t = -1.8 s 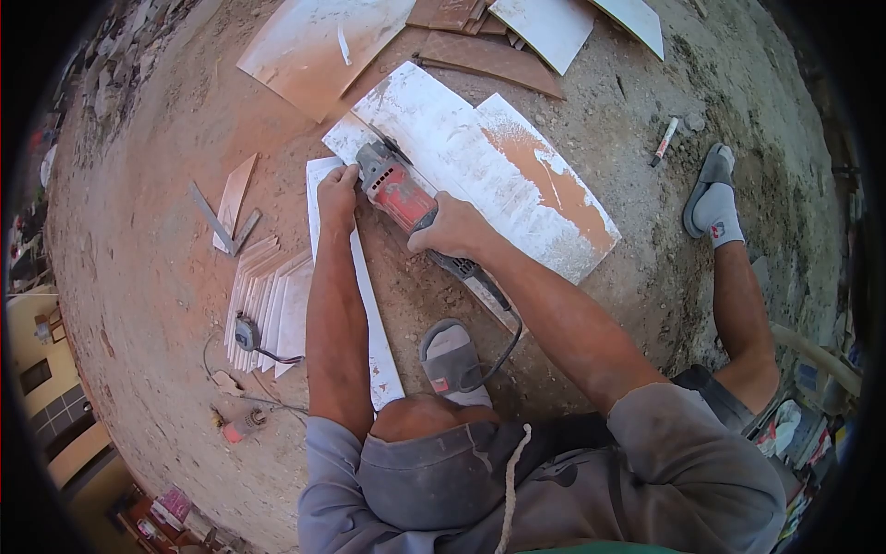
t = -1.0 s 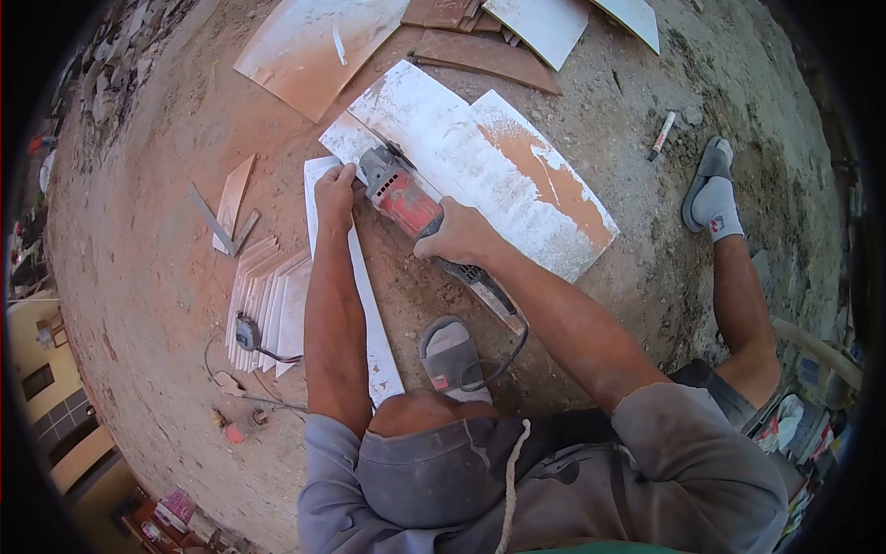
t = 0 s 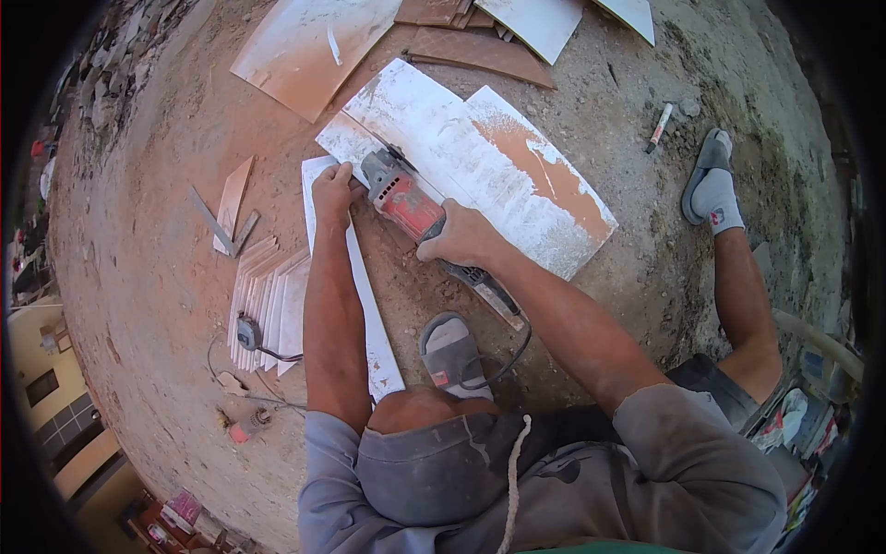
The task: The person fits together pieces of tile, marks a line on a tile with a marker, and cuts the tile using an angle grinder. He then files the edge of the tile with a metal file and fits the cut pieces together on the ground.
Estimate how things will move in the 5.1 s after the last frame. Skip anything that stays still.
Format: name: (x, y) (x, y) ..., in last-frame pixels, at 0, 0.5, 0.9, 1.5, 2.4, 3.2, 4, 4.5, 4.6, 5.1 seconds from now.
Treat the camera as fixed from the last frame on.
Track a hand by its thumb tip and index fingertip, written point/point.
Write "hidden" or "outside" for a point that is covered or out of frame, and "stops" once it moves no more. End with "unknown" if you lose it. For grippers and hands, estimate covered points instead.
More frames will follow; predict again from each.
red and grey angle grinder: (411, 208) (416, 213) (420, 217) (426, 223) (434, 230) (443, 241) (447, 244) (455, 250) stops
left hand: (349, 160)/(355, 165) (347, 161)/(354, 168) (349, 161)/(354, 168) (361, 166)/(363, 173) (376, 180)/(375, 184) (376, 180)/(375, 185) (386, 190)/(387, 198) (387, 188)/(388, 196) (388, 188)/(388, 197) (394, 197)/(394, 204)

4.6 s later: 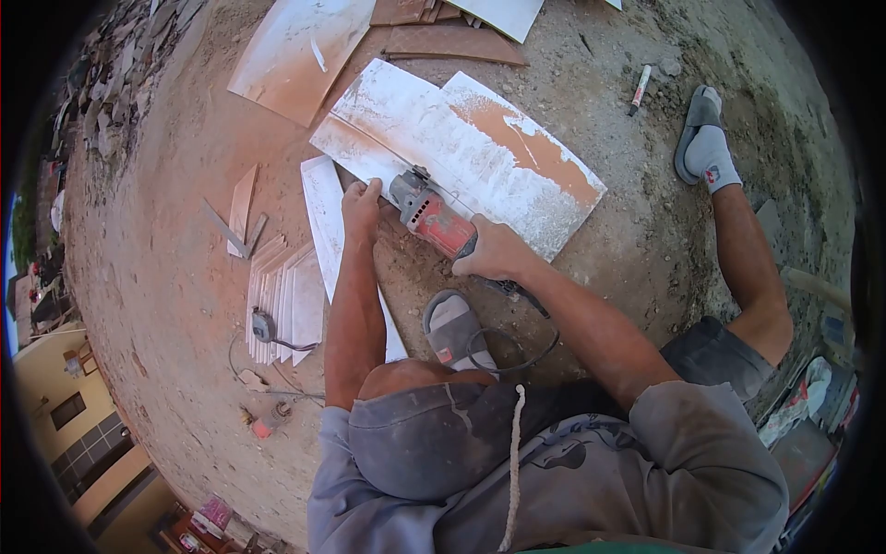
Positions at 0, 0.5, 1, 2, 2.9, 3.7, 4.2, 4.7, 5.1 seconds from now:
red and grey angle grinder: (442, 226) (443, 227) (452, 234) (460, 241) (467, 247) (476, 254) (481, 259) (486, 263) (489, 266)
left hand: (377, 177)/(379, 185) (384, 184)/(385, 191) (383, 182)/(386, 191) (388, 187)/(390, 194) (400, 196)/(401, 202) stops
right hand: (461, 269)/(478, 232) (462, 270)/(477, 231) (468, 275)/(484, 237) (478, 284)/(490, 237) (486, 288)/(497, 245) (493, 297)/(504, 252) (499, 299)/(505, 252) (502, 302)/(512, 258) (506, 304)/(514, 262)

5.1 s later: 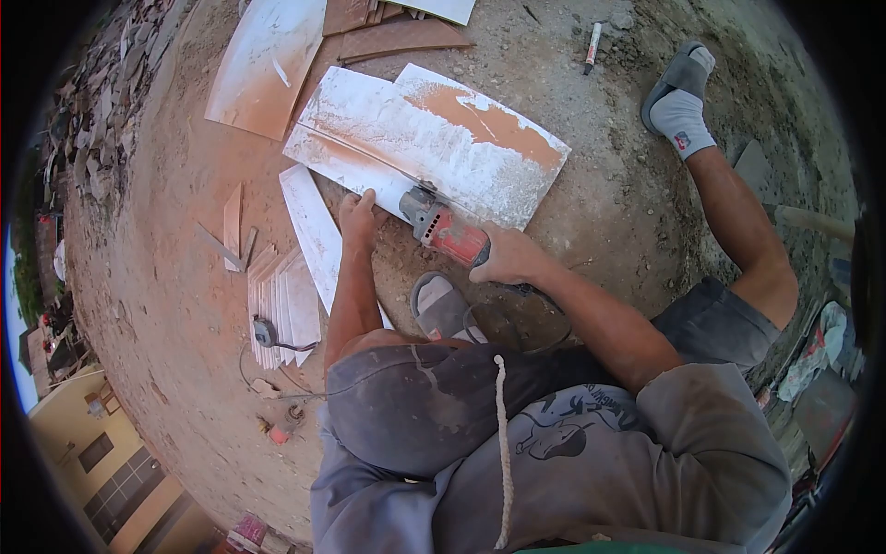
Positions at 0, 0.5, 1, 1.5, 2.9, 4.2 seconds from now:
red and grey angle grinder: (460, 241) (466, 245) (471, 247) (481, 253) (496, 264) (510, 272)
left hand: (369, 188)/(372, 191) (369, 188)/(372, 191) (382, 194)/(383, 196) (383, 194)/(384, 193) (388, 197)/(386, 199) (400, 201)/(401, 213)
right hand: (479, 275)/(485, 235) (486, 281)/(489, 235) (490, 283)/(496, 238) (500, 288)/(506, 245) (513, 300)/(518, 254) (528, 307)/(536, 272)

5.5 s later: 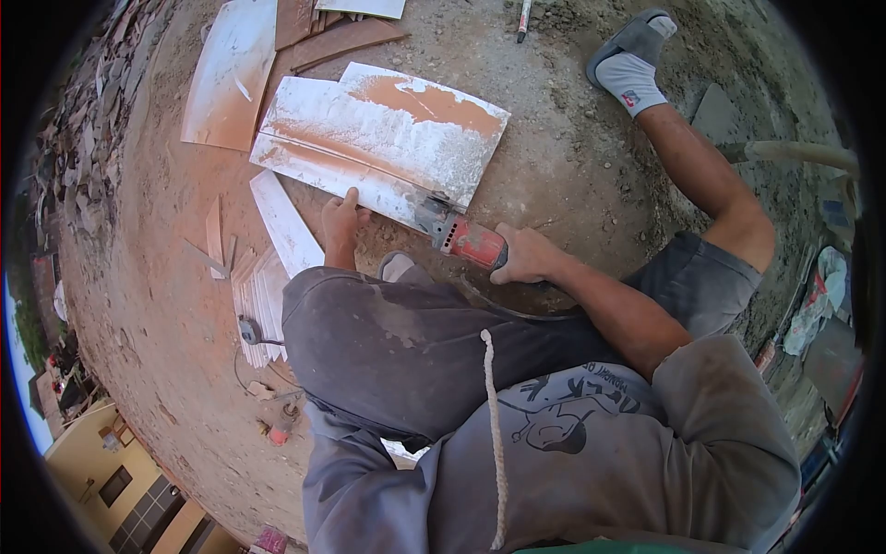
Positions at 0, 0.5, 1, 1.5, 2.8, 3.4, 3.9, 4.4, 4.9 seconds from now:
red and grey angle grinder: hidden (478, 244) (485, 248) (489, 250) hidden (496, 252) (497, 253) (497, 252) (489, 249)

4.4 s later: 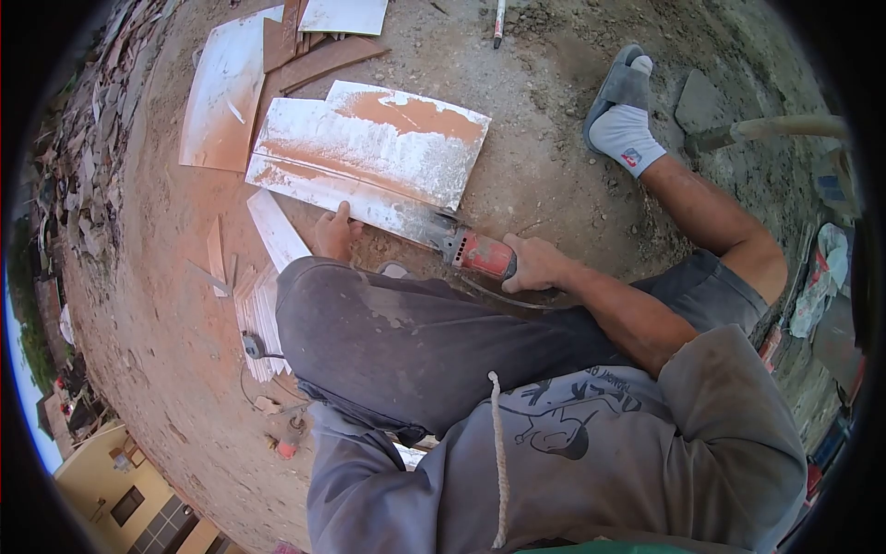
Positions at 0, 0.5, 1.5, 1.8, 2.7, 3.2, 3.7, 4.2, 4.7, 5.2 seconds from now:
red and grey angle grinder: (486, 255) (477, 252) (462, 246) (458, 244) (433, 235) (413, 221) (450, 154) (458, 154) (457, 160) (455, 162)
long white tile strip: hidden hidden hidden hidden (330, 194) (324, 192) (345, 198) (311, 233) (292, 246) (309, 259)
left hand: (343, 201)/(350, 212) (344, 202)/(349, 213) (343, 201)/(349, 213) (343, 201)/(349, 213) (344, 203)/(350, 216) (344, 204)/(349, 214) (330, 195)/(332, 201) (286, 230)/(305, 229) (308, 240)/(281, 259) (332, 268)/(295, 279)
right hand: (510, 285)/(511, 250) (501, 282)/(503, 249) (483, 277)/(487, 241) (479, 276)/(483, 239) (454, 266)/(459, 227) (435, 254)/(437, 213) (456, 193)/(463, 157) (463, 194)/(469, 161) (463, 199)/(464, 165) (464, 202)/(462, 170)

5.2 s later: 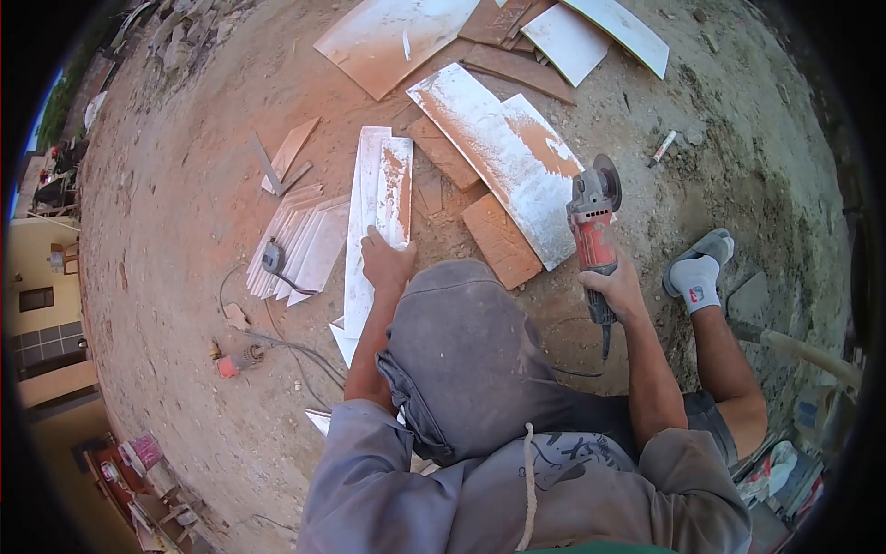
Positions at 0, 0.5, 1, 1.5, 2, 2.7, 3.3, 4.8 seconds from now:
red and grey angle grinder: (595, 242) (627, 243) (694, 238) (729, 252) (796, 188) (736, 203) (720, 202) (734, 202)
large notched white tile: (509, 155) (509, 155) (509, 155) (509, 155) (509, 155) (516, 173) (510, 177) (551, 156)
long white tile strip: (393, 222) (410, 199) stops
left hand: (412, 245)/(369, 230) (418, 195)/(415, 199) (618, 214)/(592, 126) (695, 234)/(620, 169) (787, 175)/(746, 159) (498, 183)/(488, 200) (486, 170)/(482, 188) (515, 126)/(527, 150)
right hand: (584, 277)/(592, 250) (594, 265)/(600, 236) (614, 249)/(609, 192) (634, 264)/(635, 189) (740, 217)/(747, 151) (708, 226)/(725, 225) (694, 219)/(716, 227) (615, 215)/(602, 215)

